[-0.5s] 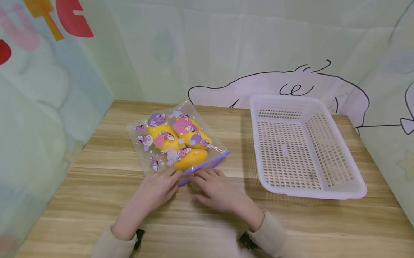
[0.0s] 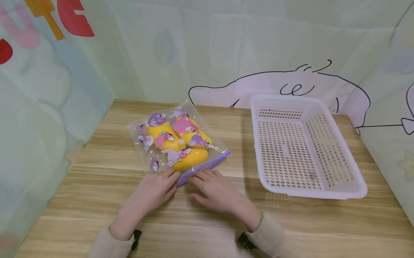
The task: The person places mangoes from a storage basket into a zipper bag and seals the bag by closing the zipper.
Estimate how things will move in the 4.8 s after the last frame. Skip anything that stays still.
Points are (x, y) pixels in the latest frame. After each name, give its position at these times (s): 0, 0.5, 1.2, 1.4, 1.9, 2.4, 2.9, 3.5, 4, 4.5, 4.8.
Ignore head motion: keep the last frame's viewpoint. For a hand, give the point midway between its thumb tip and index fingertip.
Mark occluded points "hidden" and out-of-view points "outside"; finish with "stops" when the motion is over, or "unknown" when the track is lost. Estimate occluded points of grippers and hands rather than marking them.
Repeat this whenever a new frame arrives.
left hand: (170, 181) (166, 184) (160, 189) (159, 190) (156, 191) (153, 192) (151, 188) stops
right hand: (182, 186) (177, 188) (171, 191) (168, 192) (164, 190) (161, 191) (157, 189) (154, 189) stops

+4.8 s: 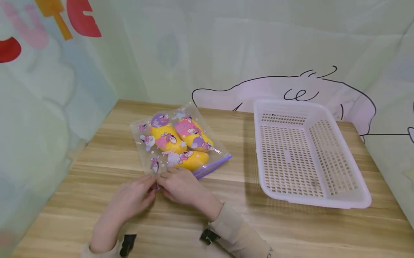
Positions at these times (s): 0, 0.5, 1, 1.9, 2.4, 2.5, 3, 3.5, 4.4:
right hand: (154, 186) (155, 186) (156, 186) (161, 185) (162, 185) (162, 185) (164, 184) (166, 183) (170, 181)

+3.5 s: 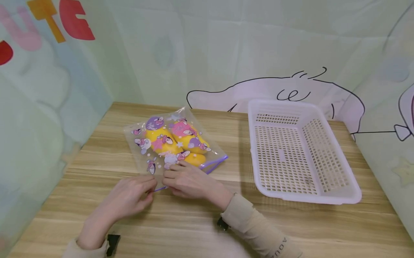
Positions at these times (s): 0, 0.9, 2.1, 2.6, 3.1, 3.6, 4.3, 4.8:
right hand: (163, 185) (167, 183) (173, 180) (176, 177) (179, 176) (182, 174) (186, 172) (182, 174)

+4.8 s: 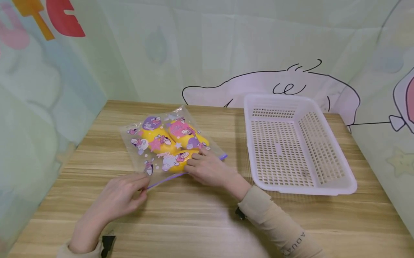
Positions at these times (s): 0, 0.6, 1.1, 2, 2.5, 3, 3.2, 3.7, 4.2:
left hand: (138, 191) (139, 191) (135, 191) (130, 191) (127, 191) (121, 192) (121, 192) (120, 191) (126, 194)
right hand: (181, 172) (184, 170) (187, 168) (197, 161) (199, 159) (201, 157) (203, 157) (204, 157) (205, 160)

